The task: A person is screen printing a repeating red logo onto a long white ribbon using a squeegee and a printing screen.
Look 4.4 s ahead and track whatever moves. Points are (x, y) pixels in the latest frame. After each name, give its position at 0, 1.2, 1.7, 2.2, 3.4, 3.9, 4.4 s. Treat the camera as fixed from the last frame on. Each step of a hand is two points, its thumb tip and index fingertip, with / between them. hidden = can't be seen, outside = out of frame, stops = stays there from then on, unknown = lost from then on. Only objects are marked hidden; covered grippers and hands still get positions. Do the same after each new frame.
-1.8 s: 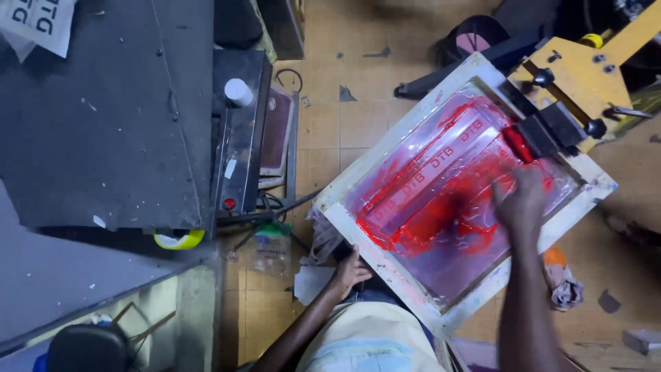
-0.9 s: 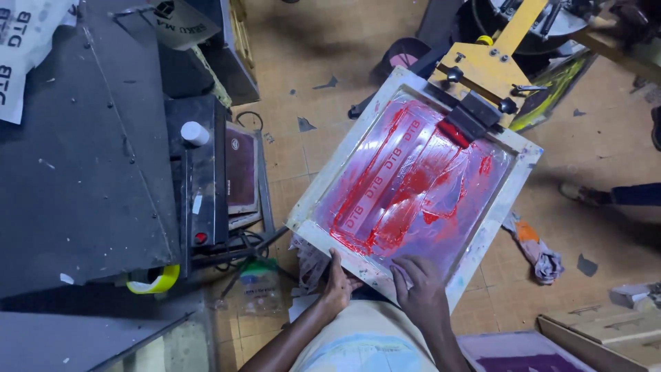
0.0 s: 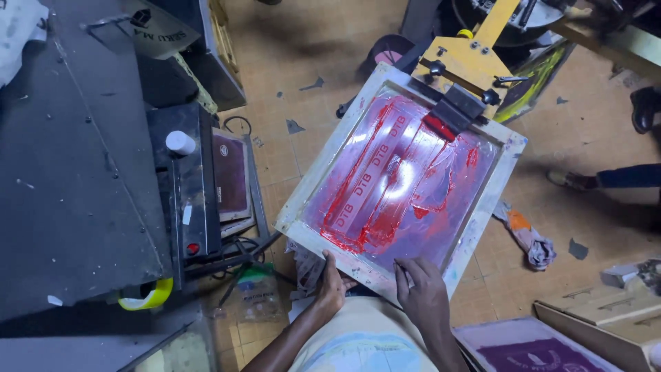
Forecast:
wooden printing screen with red ink: (403, 188) hidden (512, 117) (512, 117) hidden hidden hidden
long white ribbon with red logos: (372, 170) (372, 170) (355, 182) (355, 181) (334, 166) (344, 169) (325, 188)
left hand: (323, 252)/(335, 258) (369, 251)/(371, 258) (360, 239)/(361, 236) (348, 233)/(349, 233) (357, 204)/(357, 208) (361, 217)/(360, 219) (266, 318)/(261, 314)

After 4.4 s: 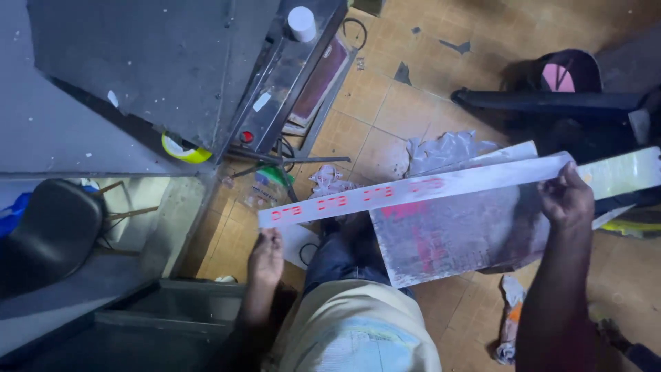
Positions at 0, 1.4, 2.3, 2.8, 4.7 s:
long white ribbon with red logos: (413, 191) (389, 197) (389, 199) (425, 188) (457, 198)
left hand: (268, 237)/(266, 231) (231, 246)/(237, 245) (247, 254)/(240, 246) (337, 209)/(330, 200) (430, 348)/(430, 343)
right hand: (568, 161)/(569, 162) (532, 162)/(546, 169) (527, 159)/(544, 168) (420, 203)/(430, 180) outside

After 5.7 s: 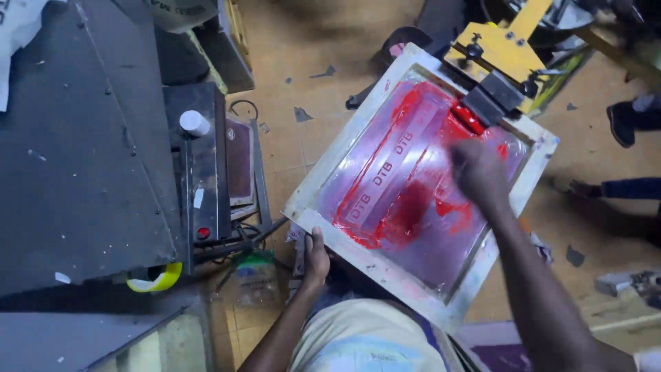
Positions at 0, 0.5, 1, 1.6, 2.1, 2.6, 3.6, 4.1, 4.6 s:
wooden printing screen with red ink: (421, 181) (415, 170) (422, 169) (431, 172) (424, 164) (423, 170) (424, 172) (426, 180) (426, 174)
small dark squeegee: (487, 102) (447, 123) (407, 118) (433, 107) (358, 216) (421, 119) (350, 237) (450, 114) (467, 99)
left hand: (317, 224)/(318, 229) (308, 220)/(310, 228) (323, 226)/(323, 233) (336, 240)/(341, 244) (334, 235)/(338, 244) (337, 239)/(343, 248) (335, 238)/(337, 244) (334, 241)/(338, 247) (330, 244)/(341, 247)
right hand: (454, 160)/(452, 151) (455, 129)/(459, 115) (419, 125)/(416, 109) (443, 115)/(440, 101) (366, 237)/(363, 210) (432, 131)/(433, 119) (356, 251)/(354, 230) (452, 121)/(453, 108) (438, 165)/(444, 159)

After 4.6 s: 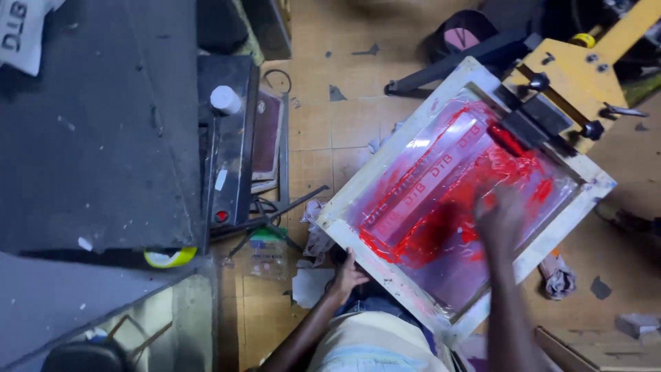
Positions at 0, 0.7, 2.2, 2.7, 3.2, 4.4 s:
wooden printing screen with red ink: (465, 196) (468, 207) hidden hidden (654, 181) hidden
long white ribbon with red logos: hidden (428, 182) (428, 182) (422, 178) (421, 178) (405, 174)
left hand: (347, 249)/(358, 251) (352, 251)/(373, 258) (401, 264)/(402, 270) (393, 239)/(387, 240) (375, 247)/(371, 239) (387, 213)/(386, 215)
right hand: (482, 193)/(490, 188) (378, 302)/(387, 281) unknown

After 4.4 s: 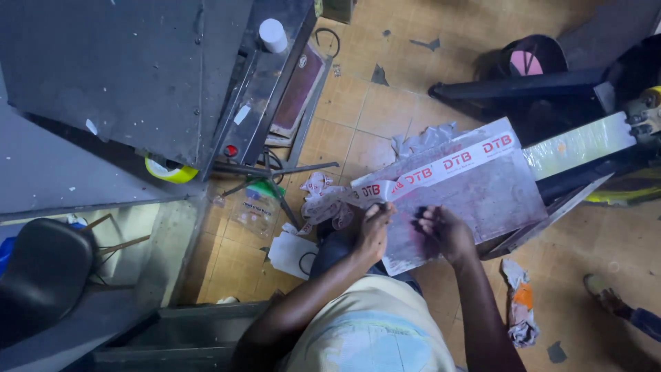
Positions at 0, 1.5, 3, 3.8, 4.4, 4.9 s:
long white ribbon with red logos: (423, 174) (418, 181) (380, 184) (382, 193) stops
left hand: (392, 206)/(390, 207) (340, 245)/(334, 238) (207, 260)/(215, 258) (228, 265)/(226, 260) (226, 260)/(233, 258) (233, 262)/(234, 257)
right hand: (440, 208)/(428, 208) (552, 171)/(514, 158) (518, 124)/(523, 133) (510, 136)/(520, 148) stops

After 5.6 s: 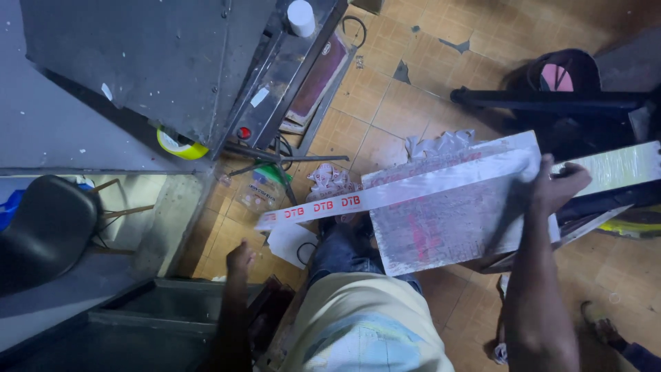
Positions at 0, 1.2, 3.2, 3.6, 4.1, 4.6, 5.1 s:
wooden printing screen with red ink: hidden hidden outside (495, 255) (486, 230) (497, 235) (499, 241)
small dark squeegee: hidden hidden outside outside (598, 192) (536, 212) (567, 183)
long white ribbon with red logos: (403, 192) (450, 177) (523, 276) hidden hidden hidden hidden
left hand: (255, 242)/(248, 237) (392, 236)/(390, 194) (371, 307)/(382, 324) (352, 206)/(359, 190) (349, 193)/(352, 202) (355, 212)/(359, 223) (359, 221)/(363, 233)
right hand: (541, 157)/(559, 163) (387, 217)/(396, 194) outside (339, 317)/(383, 285) (634, 194)/(659, 175) (530, 226)/(542, 215) (572, 203)/(572, 175)

